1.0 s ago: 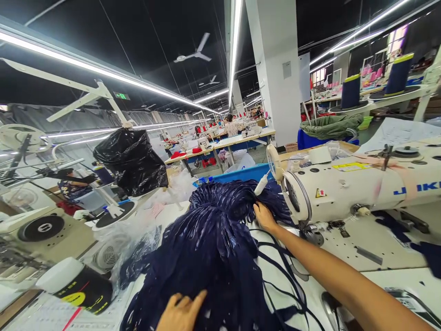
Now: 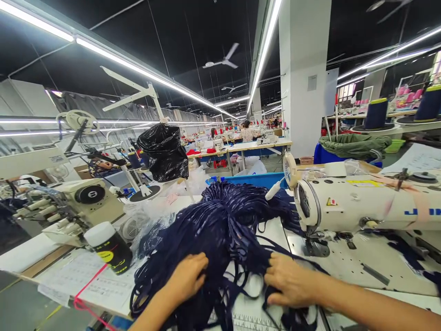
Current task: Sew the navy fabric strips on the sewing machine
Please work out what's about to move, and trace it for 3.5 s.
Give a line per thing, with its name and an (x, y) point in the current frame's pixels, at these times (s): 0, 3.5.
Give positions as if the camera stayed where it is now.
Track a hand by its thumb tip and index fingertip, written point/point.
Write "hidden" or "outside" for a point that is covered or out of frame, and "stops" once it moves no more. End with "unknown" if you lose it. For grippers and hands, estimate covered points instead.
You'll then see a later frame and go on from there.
right hand: (267, 305)/(273, 290) outside

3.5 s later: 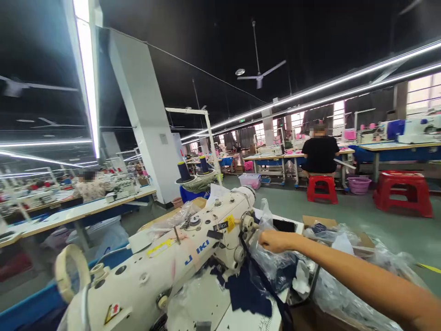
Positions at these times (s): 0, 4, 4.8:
right hand: (265, 245)/(266, 249) (198, 312)/(194, 306) outside

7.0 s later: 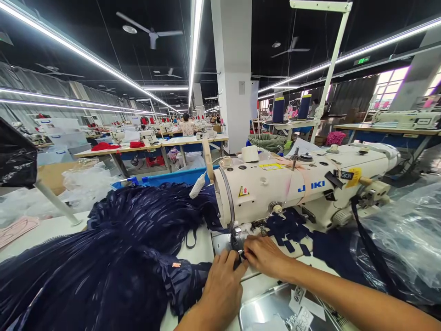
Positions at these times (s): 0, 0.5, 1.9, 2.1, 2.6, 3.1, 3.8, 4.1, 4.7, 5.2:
navy garment piece with straps: (198, 278) (198, 279) (197, 280) (196, 282) (193, 280) (199, 270) (199, 270) (199, 269) (187, 264) (185, 270)
left hand: (231, 285)/(247, 266) (235, 281)/(249, 264) (227, 291)/(242, 280) (230, 285)/(244, 273) (231, 276)/(242, 268) (236, 266)/(247, 259) (234, 260)/(245, 256) (235, 256)/(244, 253) (219, 257)/(236, 251) (223, 262)/(239, 253)
right hand: (249, 253)/(248, 259) (248, 251)/(247, 256) (243, 251)/(243, 257) (244, 255)/(240, 261) (249, 261)/(242, 263) (255, 247)/(241, 248) (254, 246)/(238, 242) (251, 244)/(237, 241) (244, 253)/(237, 253) (246, 251)/(237, 256)

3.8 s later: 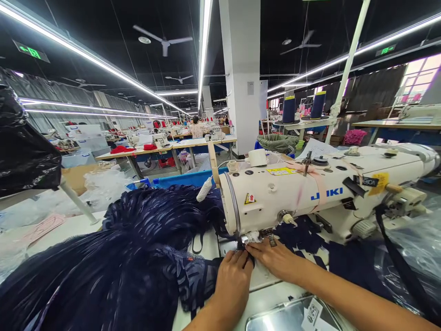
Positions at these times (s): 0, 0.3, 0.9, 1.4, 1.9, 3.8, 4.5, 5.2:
navy garment piece with straps: (205, 276) (205, 275) (194, 269) (192, 275) (192, 275) (195, 263) (193, 247) (196, 244)
left hand: (242, 268)/(253, 264) (242, 263)/(252, 261) (226, 264)/(244, 258) (229, 269)/(247, 261) (231, 274)/(244, 263) (225, 257)/(228, 252) (223, 248)/(233, 241) (224, 245)/(233, 241)
right hand: (263, 254)/(246, 248) (260, 252)/(245, 248) (252, 261)/(245, 260) (254, 259)/(244, 263) (255, 260)/(247, 262) (247, 240)/(242, 239) (251, 244)/(249, 247) (255, 245)/(245, 244)

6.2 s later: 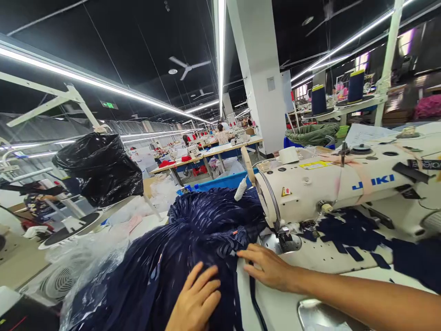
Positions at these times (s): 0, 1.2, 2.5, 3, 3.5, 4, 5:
navy garment piece with straps: (207, 280) hidden (250, 262) (249, 262) (250, 261) (250, 259) (251, 256)
right hand: (246, 265)/(236, 255) (322, 241)/(321, 240) (294, 243)/(295, 250) (294, 244)/(296, 249) (300, 251)/(293, 253) (304, 244)/(287, 242) (299, 240)/(287, 238)

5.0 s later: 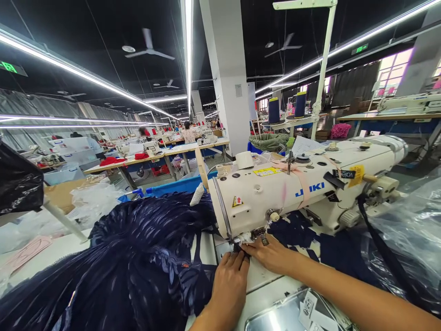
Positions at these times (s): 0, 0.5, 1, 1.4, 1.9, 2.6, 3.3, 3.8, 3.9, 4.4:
navy garment piece with straps: (201, 280) (189, 278) (189, 281) (187, 278) (188, 279) (189, 273) (193, 254) (192, 251) (192, 250) (194, 259)
left hand: (236, 273)/(249, 261) (226, 269)/(240, 260) (230, 268)/(242, 262) (224, 275)/(240, 262) (224, 274)/(239, 258) (223, 263)/(225, 262) (219, 254)/(229, 247) (220, 251)/(230, 246) (221, 249)/(230, 245) (214, 269)/(225, 265)
right hand: (252, 251)/(242, 251) (249, 263)/(242, 260) (250, 258)/(243, 260) (249, 261)/(244, 261) (248, 262)/(241, 257) (243, 240)/(238, 240) (246, 246)/(243, 249) (246, 245)/(243, 250) (245, 245)/(243, 249) (252, 252)/(244, 251)

